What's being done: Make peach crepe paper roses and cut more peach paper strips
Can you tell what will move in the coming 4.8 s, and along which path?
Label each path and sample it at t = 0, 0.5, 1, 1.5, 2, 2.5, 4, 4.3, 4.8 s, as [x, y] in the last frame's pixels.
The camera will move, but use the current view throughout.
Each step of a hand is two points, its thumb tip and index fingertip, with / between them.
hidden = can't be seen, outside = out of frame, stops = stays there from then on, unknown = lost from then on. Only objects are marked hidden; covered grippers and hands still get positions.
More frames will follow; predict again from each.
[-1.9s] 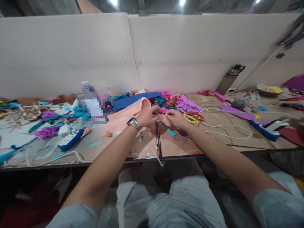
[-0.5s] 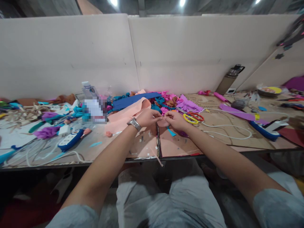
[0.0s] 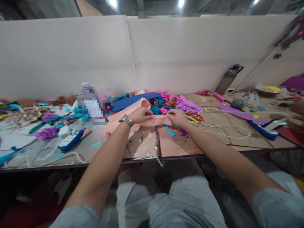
peach crepe paper strip: [154, 121] [150, 117] [160, 123] [156, 120] [149, 116] [160, 121] [158, 124] stops
left hand: [155, 117]/[152, 118] [142, 113]/[142, 116] [161, 119]/[161, 120] [154, 114]/[153, 116] [141, 110]/[140, 112] [161, 118]/[160, 119] [159, 121]/[155, 124] stops
right hand: [168, 116]/[168, 117] [170, 116]/[171, 118] [163, 119]/[164, 120] [168, 116]/[169, 118] [171, 114]/[171, 117] [166, 117]/[165, 119] [162, 119]/[161, 119] stops

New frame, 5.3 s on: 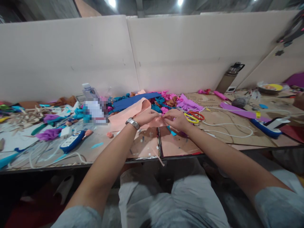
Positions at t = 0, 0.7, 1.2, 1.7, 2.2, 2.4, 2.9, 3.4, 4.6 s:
peach crepe paper strip: [157, 123] [157, 122] [156, 120] [153, 117] [147, 115] [147, 115] [160, 121] stops
left hand: [160, 115]/[156, 121] [159, 115]/[156, 120] [157, 114]/[156, 117] [147, 111]/[148, 113] [135, 112]/[134, 112] [131, 112]/[132, 111] [160, 115]/[160, 116] [162, 119]/[159, 122] [161, 117]/[159, 121]
right hand: [164, 119]/[162, 119] [164, 118]/[163, 118] [166, 116]/[163, 116] [167, 115]/[165, 113] [169, 115]/[167, 114] [169, 114]/[167, 114] [165, 118]/[164, 118] stops

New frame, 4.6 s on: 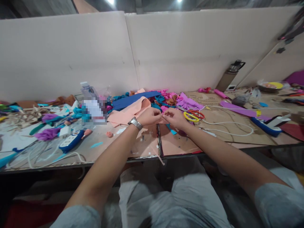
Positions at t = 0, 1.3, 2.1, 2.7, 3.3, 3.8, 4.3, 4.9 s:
peach crepe paper strip: [160, 121] [161, 121] [156, 124] [153, 124] [150, 119] [144, 128] stops
left hand: [161, 116]/[159, 120] [161, 117]/[160, 120] [161, 121]/[155, 124] [160, 119]/[159, 121] [152, 115]/[151, 115] [162, 120]/[156, 123] [161, 117]/[158, 121] [162, 117]/[159, 120]

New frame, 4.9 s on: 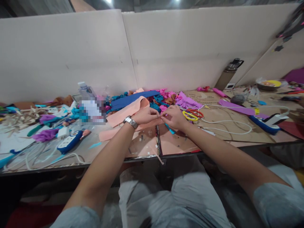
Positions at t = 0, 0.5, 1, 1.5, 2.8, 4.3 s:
peach crepe paper strip: [144, 126] [142, 128] [143, 128] [143, 128] [147, 123] [147, 115]
left hand: [160, 116]/[158, 120] [161, 117]/[159, 120] [162, 117]/[160, 120] [160, 118]/[159, 119] [158, 117]/[158, 119] [136, 108]/[138, 107]
right hand: [162, 118]/[162, 117] [163, 117]/[162, 118] [164, 116]/[165, 120] [164, 117]/[164, 119] [163, 117]/[161, 118] [167, 113]/[165, 113]

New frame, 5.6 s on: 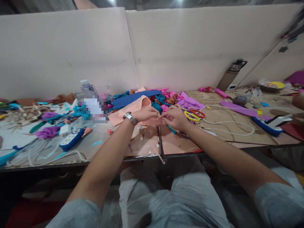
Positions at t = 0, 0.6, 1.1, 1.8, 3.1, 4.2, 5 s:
peach crepe paper strip: [152, 122] [153, 121] [161, 120] [162, 119] [153, 123] [149, 124] [150, 124]

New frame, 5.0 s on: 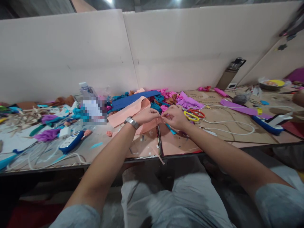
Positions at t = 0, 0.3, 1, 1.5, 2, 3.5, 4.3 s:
peach crepe paper strip: [149, 125] [150, 125] [159, 121] [160, 121] [155, 118] [159, 115] [149, 115]
left hand: [160, 115]/[159, 120] [160, 115]/[159, 119] [163, 116]/[162, 118] [162, 115]/[161, 119] [152, 116]/[151, 121] [151, 116]/[154, 117] [135, 114]/[136, 114]
right hand: [162, 118]/[162, 118] [163, 117]/[162, 118] [164, 115]/[164, 117] [164, 116]/[164, 117] [168, 114]/[167, 116] [170, 113]/[169, 115] [170, 112]/[169, 115]

